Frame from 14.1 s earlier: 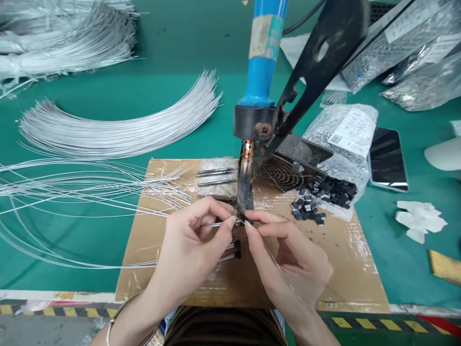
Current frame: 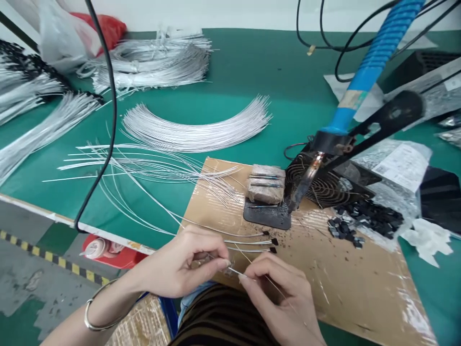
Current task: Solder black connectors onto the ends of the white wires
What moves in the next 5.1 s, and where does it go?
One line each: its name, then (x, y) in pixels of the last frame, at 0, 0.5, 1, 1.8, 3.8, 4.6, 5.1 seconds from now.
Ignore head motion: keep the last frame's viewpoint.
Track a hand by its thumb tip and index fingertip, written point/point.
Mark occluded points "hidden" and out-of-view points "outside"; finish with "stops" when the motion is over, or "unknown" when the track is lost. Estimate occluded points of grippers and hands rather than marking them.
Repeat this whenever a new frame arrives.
thin solder wire: (268, 279) (275, 271) (285, 277) (291, 278) hidden (321, 265) (315, 271)
pair of white wires: (153, 200) (152, 200) (162, 197) (160, 192) (191, 207) (176, 198) (186, 198)
left hand: (226, 259)/(219, 276) (228, 257)/(223, 273) (229, 253)/(232, 267) (202, 189)/(208, 191) (193, 190)/(175, 208) unknown
right hand: (242, 276)/(245, 292) (251, 263)/(254, 284) (254, 265)/(259, 284) (263, 267)/(267, 288) unknown

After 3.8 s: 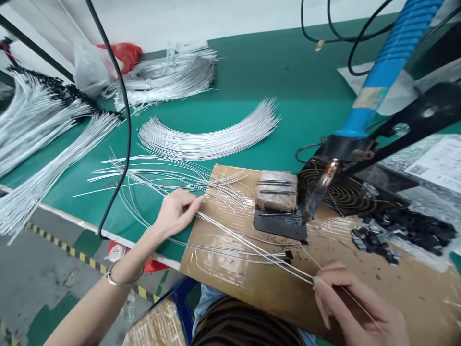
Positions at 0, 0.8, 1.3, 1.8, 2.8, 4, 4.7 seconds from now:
thin solder wire: hidden (347, 286) (340, 293) (353, 284) (441, 321) (418, 296) (363, 276)
pair of white wires: (202, 215) (186, 207) (195, 208) (191, 207) (205, 211) (193, 204) (193, 203)
small black connector: hidden hidden hidden hidden (369, 241) (358, 248) (315, 253)

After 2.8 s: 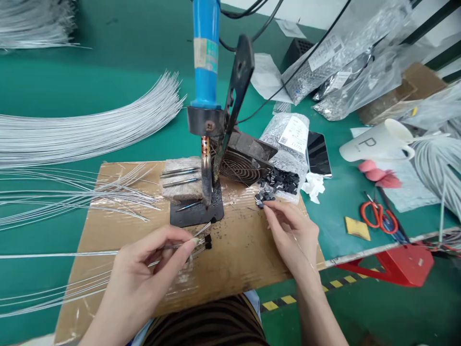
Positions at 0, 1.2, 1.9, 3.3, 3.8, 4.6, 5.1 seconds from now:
thin solder wire: (295, 241) (284, 233) (252, 240) (241, 244) (240, 244) (246, 245) (249, 249)
pair of white wires: (50, 255) outside outside (14, 254) (16, 253) (22, 249) (26, 245)
small black connector: (262, 204) (255, 214) (220, 236) (207, 244) (206, 243) (207, 238) (207, 229)
left hand: (192, 243)/(189, 246) (192, 239)/(193, 245) (193, 239)/(192, 248) (201, 243)/(199, 256) (203, 242)/(199, 254) (205, 236)/(201, 248) (204, 230)/(199, 239)
right hand: (267, 208)/(263, 206) (256, 215)/(255, 210) (223, 233)/(220, 231) (210, 242)/(208, 240) (212, 240)/(209, 240) (228, 229)/(215, 222) (236, 230)/(230, 213)

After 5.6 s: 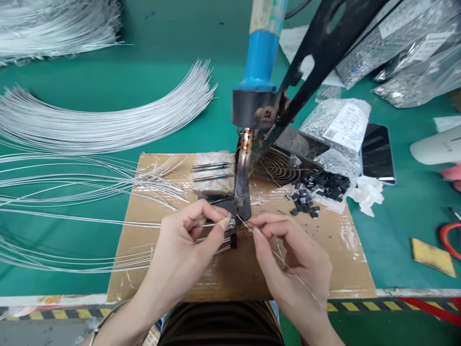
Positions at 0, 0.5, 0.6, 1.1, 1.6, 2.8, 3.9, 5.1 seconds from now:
thin solder wire: (281, 260) (277, 251) (278, 251) (282, 253) (281, 253) (281, 254) (280, 255) (281, 258)
pair of white wires: (85, 220) (85, 214) (84, 214) (87, 211) (87, 210) (80, 211) (77, 214) (74, 216)
small black connector: (235, 222) (235, 214) (235, 214) (238, 213) (237, 213) (237, 213) (237, 216) (237, 217)
left hand: (231, 221)/(226, 229) (232, 212)/(227, 218) (232, 211)/(226, 217) (233, 211)/(228, 216) (232, 210)/(230, 217) (233, 211)/(228, 217) (232, 212)/(228, 219) (231, 214)/(228, 221)

